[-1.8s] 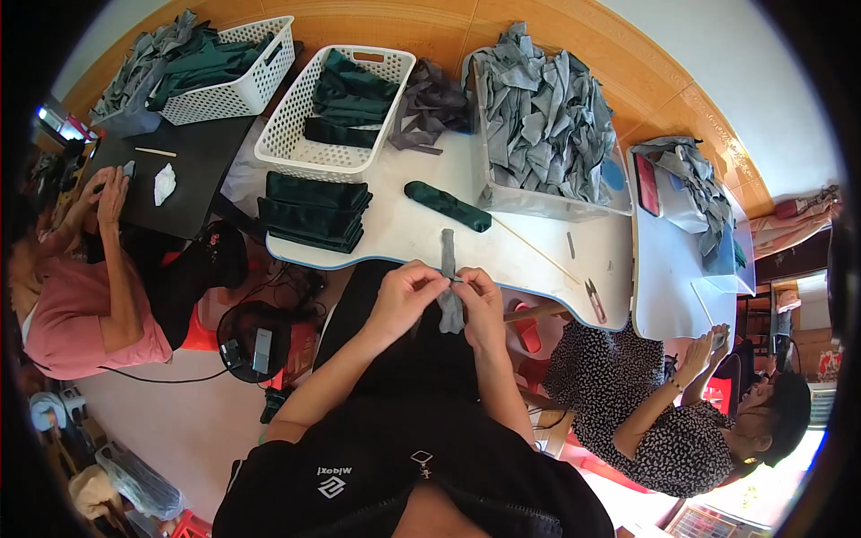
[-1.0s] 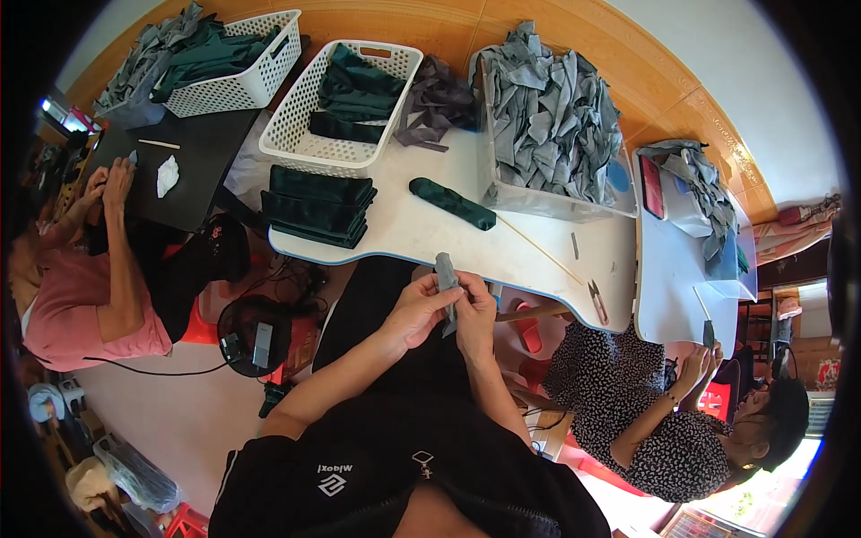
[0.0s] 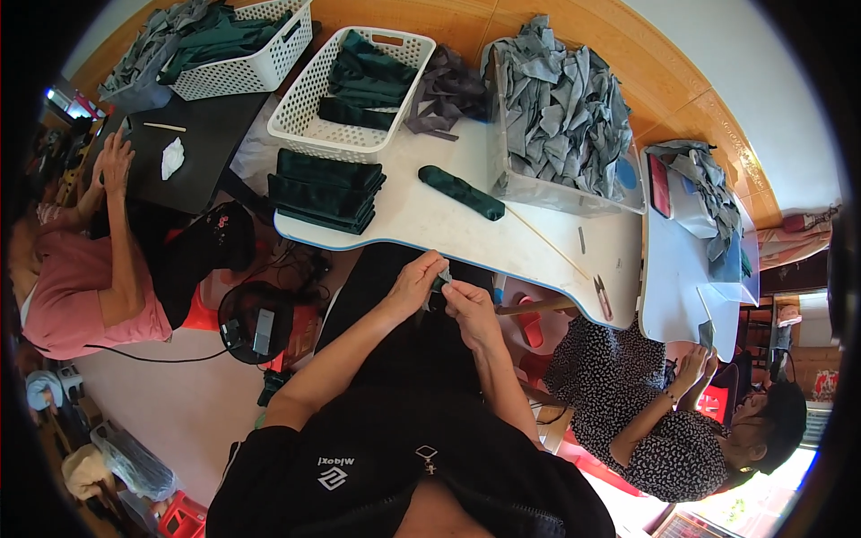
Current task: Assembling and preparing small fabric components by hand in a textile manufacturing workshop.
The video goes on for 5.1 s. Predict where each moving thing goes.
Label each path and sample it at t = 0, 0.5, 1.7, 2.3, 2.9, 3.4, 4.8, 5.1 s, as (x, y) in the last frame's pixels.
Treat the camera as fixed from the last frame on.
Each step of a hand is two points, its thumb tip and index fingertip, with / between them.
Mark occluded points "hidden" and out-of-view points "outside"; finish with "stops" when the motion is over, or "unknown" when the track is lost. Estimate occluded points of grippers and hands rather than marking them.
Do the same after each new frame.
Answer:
gray and green velvet fabric sleeve: (440, 280) (439, 291) (454, 261) (456, 263) (472, 268) (469, 278) (464, 281) (462, 284)
left hand: (438, 275)/(436, 286) (426, 293)/(442, 273) (445, 283)/(450, 272) (457, 288)/(455, 283) (461, 284)/(464, 289) (459, 273)/(462, 282) (464, 284)/(467, 277) (468, 301)/(470, 292)
right hand: (443, 298)/(438, 302) (475, 296)/(455, 313) (489, 273)/(480, 260) (464, 292)/(467, 283) (465, 295)/(469, 288) (465, 298)/(468, 290) (462, 299)/(466, 278) (461, 301)/(463, 282)

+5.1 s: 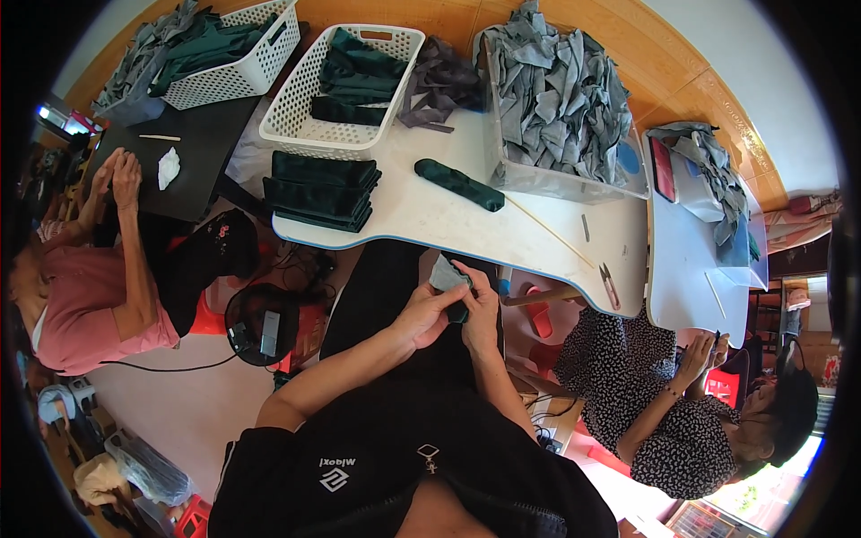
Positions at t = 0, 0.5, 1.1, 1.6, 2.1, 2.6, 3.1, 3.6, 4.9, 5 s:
gray and green velvet fabric sleeve: (451, 282) (447, 278) (435, 312) (436, 294) (519, 228) (553, 228) (522, 203) (504, 177) (447, 186) (447, 186)
gray and green velvet fabric sleeve: hidden hidden hidden hidden hidden hidden hidden (685, 131) (514, 278) (509, 278)
left hand: (457, 300)/(460, 290) (448, 296)/(452, 300) (433, 314)/(438, 324) (427, 303)/(430, 292) (510, 230)/(511, 219) (549, 236)/(549, 228) (527, 220)/(517, 204) (536, 243)/(533, 213) (507, 307)/(500, 293) (503, 305)/(497, 294)
right hand: (451, 300)/(452, 280) (449, 299)/(452, 288) (458, 321)/(454, 349) (526, 358)/(499, 317) (540, 287)/(541, 259) (551, 257)/(545, 252) (651, 217)/(654, 209) (665, 168)/(664, 162) (498, 305)/(503, 304) (495, 305)/(501, 303)

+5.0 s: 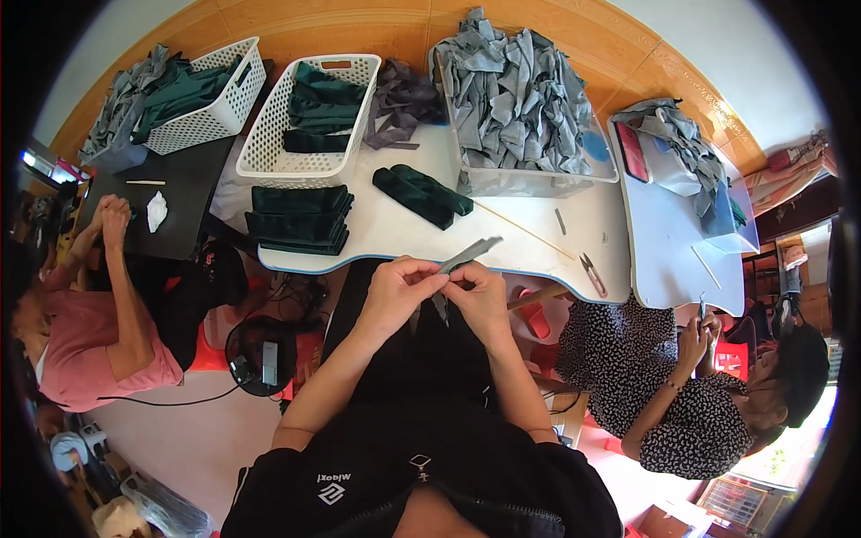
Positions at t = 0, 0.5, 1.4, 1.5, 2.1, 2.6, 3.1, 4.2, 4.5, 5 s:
gray and green velvet fabric sleeve: (447, 269) (439, 272) (425, 279) (422, 275) (426, 268) (395, 323) (399, 328) (394, 295) (396, 289) (392, 279)
left hand: (442, 295)/(437, 285) (423, 284)/(426, 284) (427, 297)/(430, 302) (419, 287)/(422, 293) (423, 292)/(427, 300) (413, 310)/(403, 324) (382, 334)/(387, 321) (385, 316)/(389, 311) (387, 311)/(392, 309) (381, 293)/(389, 293)
right hand: (437, 296)/(444, 294) (434, 285)/(440, 285) (436, 297)/(428, 285) (431, 298)/(425, 286) (430, 289)/(429, 277) (410, 323)/(384, 341) (451, 345)/(390, 338) (425, 303)/(428, 274) (392, 313)/(397, 303) (405, 308)/(404, 295)

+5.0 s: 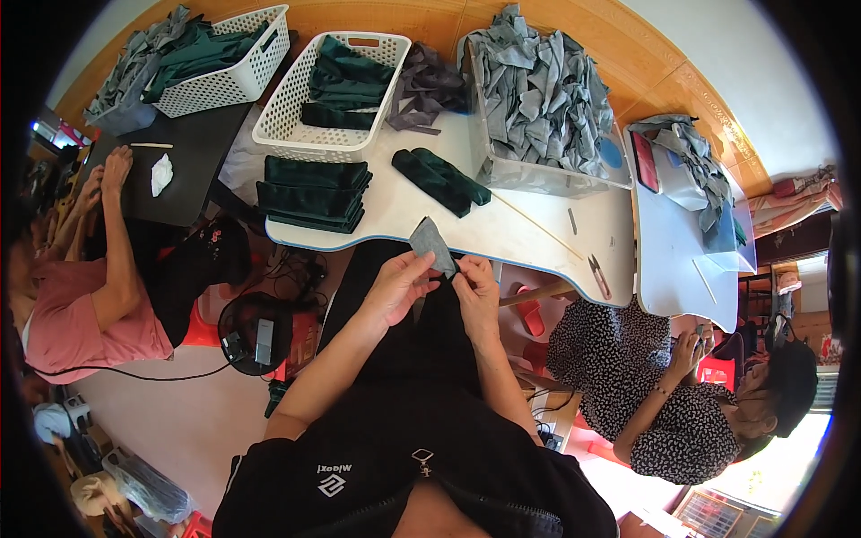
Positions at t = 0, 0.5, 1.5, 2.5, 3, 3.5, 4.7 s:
gray and green velvet fabric sleeve: (437, 258) (428, 262) (450, 257) (411, 299) (444, 273) (435, 292) (398, 291)
left hand: (427, 271)/(434, 272) (437, 289)/(441, 289) (431, 280)/(429, 275) (428, 287)/(416, 282) (421, 284)/(429, 265) (423, 312)/(437, 297) (383, 300)/(386, 297)
right hand: (448, 289)/(447, 276) (436, 290)/(436, 275) (442, 278)/(447, 265) (395, 323)/(394, 326) (454, 286)/(455, 313) (445, 292)/(421, 310) (484, 336)/(452, 320)

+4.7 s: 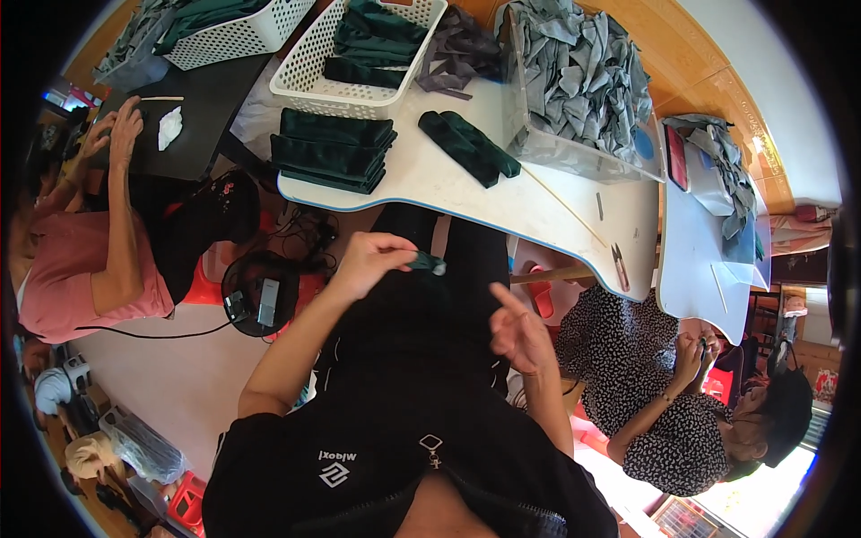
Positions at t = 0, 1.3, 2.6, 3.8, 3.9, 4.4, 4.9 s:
gray and green velvet fabric sleeve: (422, 262) (468, 163) stops
gray and green velvet fabric sleeve: hidden hidden (559, 226) (529, 250) (535, 256) (524, 264) (514, 263)
left hand: (411, 271)/(414, 268) (534, 215)/(535, 179) (548, 222)/(540, 212) (523, 270)/(518, 272) (528, 275)/(523, 277) (520, 267)/(521, 257) (502, 250)/(504, 246)
right hand: (523, 324)/(485, 300) (711, 105)/(706, 102) (551, 253)/(552, 255) (529, 268)/(526, 265) (533, 271)/(530, 269) (529, 284)/(524, 274) (516, 279)/(523, 265)

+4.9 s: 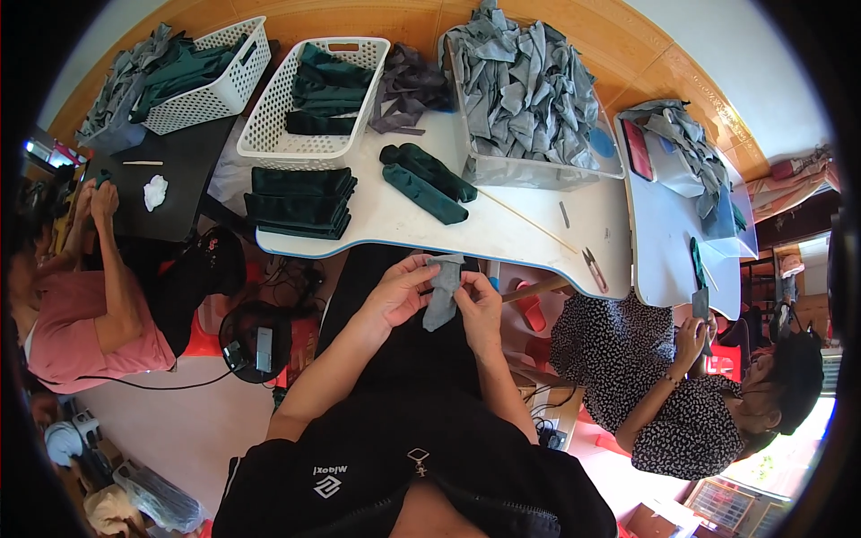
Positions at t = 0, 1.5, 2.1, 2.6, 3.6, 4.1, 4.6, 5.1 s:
gray and green velvet fabric sleeve: (444, 288) (431, 286) (429, 274) (398, 307) (423, 314) (426, 296) (415, 303) (413, 299)
left hand: (429, 278)/(433, 274) (427, 282)/(432, 291) (430, 305)/(435, 314) (407, 299)/(399, 313) (399, 311)/(402, 302) (417, 329)/(420, 318) (407, 315)/(407, 313) (398, 297)/(407, 297)
right hand: (449, 301)/(454, 288) (429, 298)/(431, 290) (432, 295)/(433, 279) (410, 315)/(401, 316) (421, 341)/(434, 301) (458, 306)/(448, 288) (416, 318)/(424, 309) (419, 309)/(415, 300)

